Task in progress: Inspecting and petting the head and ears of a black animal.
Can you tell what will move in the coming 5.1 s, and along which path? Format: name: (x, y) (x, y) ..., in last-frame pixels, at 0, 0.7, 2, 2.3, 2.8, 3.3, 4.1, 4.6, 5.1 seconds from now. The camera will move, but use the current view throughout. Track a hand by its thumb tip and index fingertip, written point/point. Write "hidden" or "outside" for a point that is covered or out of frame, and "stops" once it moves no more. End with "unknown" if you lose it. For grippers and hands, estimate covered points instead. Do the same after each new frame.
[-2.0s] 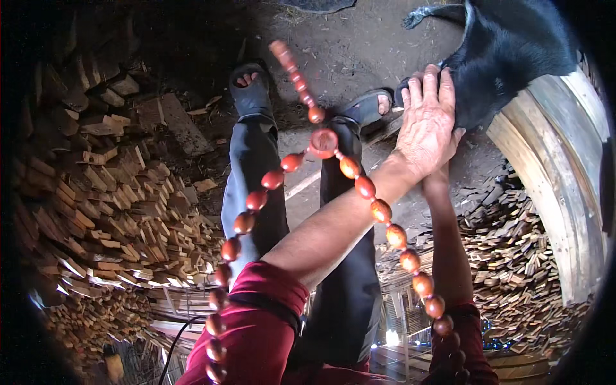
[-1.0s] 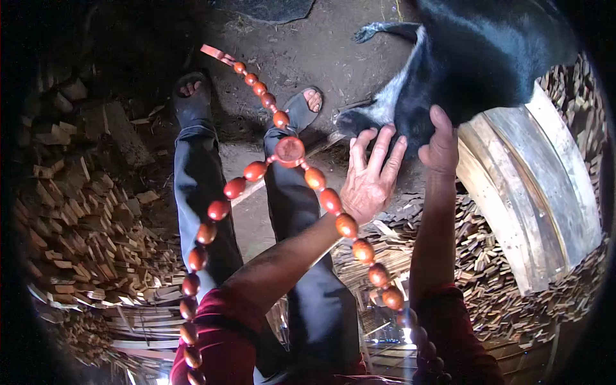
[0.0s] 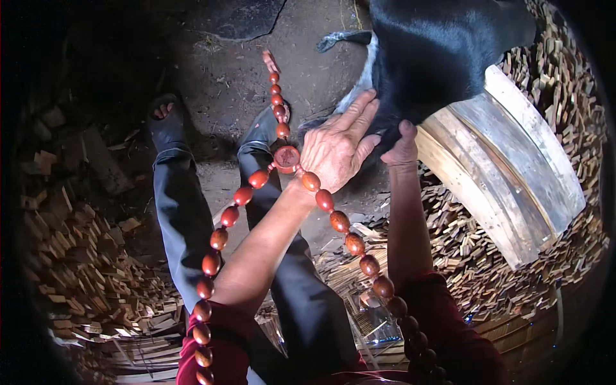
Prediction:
black dog: (428, 56) (427, 49) outside outside outside outside outside outside outside
left hand: (375, 140)/(373, 102) (363, 129)/(357, 100) (291, 20)/(297, 3) (291, 7)/outside outside outside outside outside (298, 29)/(301, 1)
right hand: (403, 121)/(383, 94) (397, 118)/(374, 92) (309, 82)/(301, 63) (331, 67)/(307, 41) (350, 68)/(355, 60) (346, 67)/(353, 63) (279, 101)/(277, 101) (280, 123)/(276, 120) (282, 207)/(276, 204)

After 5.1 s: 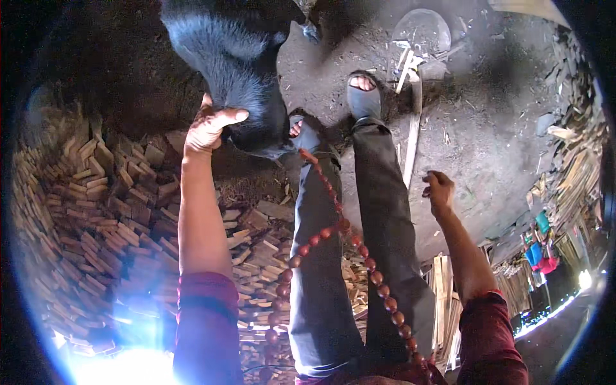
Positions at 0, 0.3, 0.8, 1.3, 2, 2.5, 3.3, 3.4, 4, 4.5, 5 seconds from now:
black dog: (231, 58) (234, 56) (199, 51) (197, 41) (197, 52) (194, 55) (238, 45) (238, 47) (241, 60) (235, 70) (196, 36)
left hand: (242, 113)/(236, 83) (240, 115)/(233, 86) (212, 131)/(214, 100) (211, 135)/(211, 107) (216, 132)/(215, 108) (215, 126)/(218, 103) (252, 119)/(238, 91) (250, 119)/(234, 93) (245, 116)/(229, 102) (238, 122)/(230, 112) (216, 132)/(216, 101)
right hand: (429, 172)/(426, 171) (417, 155)/(414, 158) (315, 93)/(310, 90) (264, 95)/(263, 86) (342, 85)/(336, 90) (354, 98)/(354, 100) (414, 113)/(410, 114) (412, 116)/(409, 117) (447, 138)/(442, 137) (344, 104)/(339, 101) (248, 124)/(254, 95)

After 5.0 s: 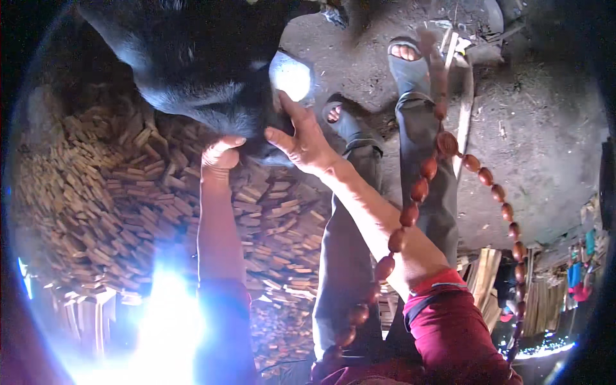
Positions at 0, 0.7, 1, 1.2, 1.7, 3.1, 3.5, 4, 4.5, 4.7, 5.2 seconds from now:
black dog: (202, 56) (194, 61) (187, 75) (186, 76) (186, 83) (186, 85) (183, 84) (185, 82) (178, 64) (182, 53) (186, 59)
left hand: (239, 139)/(240, 105) (236, 106)/(212, 91) (213, 126)/(220, 111) (210, 128)/(212, 108) (200, 120)/(197, 95) (242, 121)/(209, 118) (231, 140)/(205, 108) (231, 145)/(209, 109) (231, 151)/(214, 115) (235, 152)/(220, 117) (239, 153)/(222, 122)
right hand: (260, 136)/(274, 97) (263, 142)/(264, 105) (272, 128)/(275, 88) (250, 141)/(264, 93) (254, 182)/(253, 142) (249, 175)/(246, 148) (271, 132)/(274, 112) (264, 138)/(266, 120) (270, 132)/(258, 129) (255, 117)/(264, 129) (263, 120)/(264, 112)

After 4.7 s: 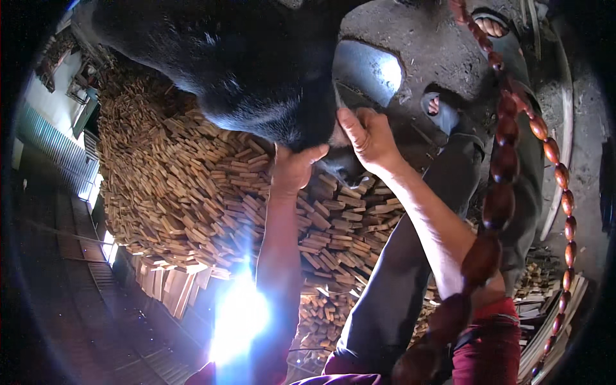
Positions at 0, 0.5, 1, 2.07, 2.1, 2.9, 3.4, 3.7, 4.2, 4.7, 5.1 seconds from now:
black dog: (250, 63) (256, 67) (271, 76) (280, 84) (278, 84) (280, 83) (283, 82) (280, 86) (269, 89) (274, 83) (305, 89)
left hand: (323, 151)/(306, 116) (328, 152)/(309, 121) (339, 149)/(319, 116) (340, 147)/(318, 112) (340, 147)/(319, 113) (342, 144)/(325, 114) (348, 146)/(327, 115) (347, 145)/(328, 117) (335, 144)/(317, 119) (333, 133)/(308, 105) (343, 122)/(337, 109)
right hand: (337, 116)/(353, 127) (343, 120)/(349, 109) (330, 113)/(333, 103) (355, 111)/(358, 88) (354, 110)/(357, 93) (342, 119)/(345, 107) (359, 118)/(359, 111) (364, 119)/(368, 115) (432, 85)/(434, 84) (478, 63)/(475, 62) (517, 83)/(515, 85)

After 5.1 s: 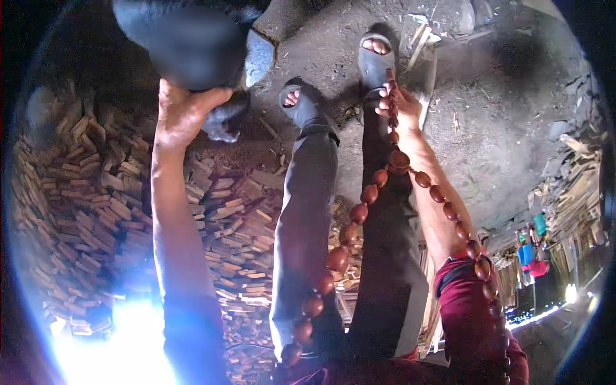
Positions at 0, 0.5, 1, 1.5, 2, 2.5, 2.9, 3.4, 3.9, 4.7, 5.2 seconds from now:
black dog: (197, 43) (209, 55) (200, 25) (174, 9) (167, 2) outside outside outside outside outside outside
left hand: (227, 88)/(222, 74) (227, 88)/(217, 79) (235, 95)/(228, 74) (203, 115)/(204, 102) (194, 109)/(181, 85) (182, 108)/(173, 71) (178, 113)/(172, 78) (173, 116)/(171, 98) (171, 115)/(174, 101) (171, 116)/(177, 94) (177, 118)/(178, 102)
right hand: (388, 83)/(384, 85) (395, 77)/(392, 81) (404, 95)/(398, 96) (407, 110)/(395, 109) (381, 96)/(369, 100) (275, 44)/(269, 46) outside/(217, 38) (210, 16)/(233, 21) (216, 17)/outside (212, 22)/(219, 6) (247, 31)/(250, 22)

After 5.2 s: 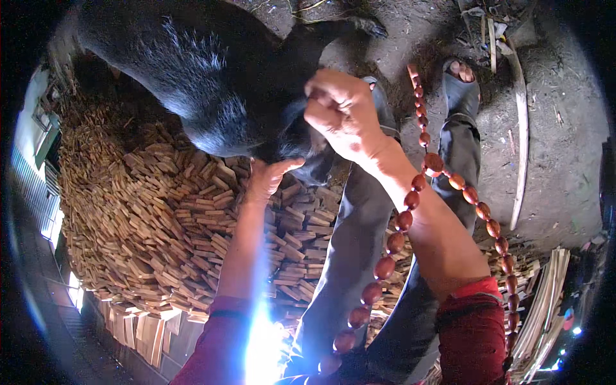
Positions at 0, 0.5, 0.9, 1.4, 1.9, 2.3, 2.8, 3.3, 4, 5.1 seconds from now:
black dog: (207, 77) (203, 77) (210, 81) (247, 91) (250, 100) (243, 103) (242, 103) (242, 99) (238, 101) (255, 99)
left hand: (296, 167)/(294, 153) (289, 164)/(279, 142) (288, 160)/(286, 146) (312, 155)/(297, 129) (316, 156)/(292, 120) (310, 156)/(290, 120) (311, 153)/(288, 116) (314, 153)/(289, 114) (315, 148)/(287, 113) (318, 145)/(290, 112)
right hand: (321, 103)/(318, 99) (390, 76)/(396, 78) (406, 92)/(411, 88) (337, 125)/(336, 111) (287, 114)/(298, 121) (287, 121)/(296, 114) (289, 124)/(296, 113) (288, 124)/(290, 110) (288, 117)/(292, 109) (304, 129)/(304, 122)

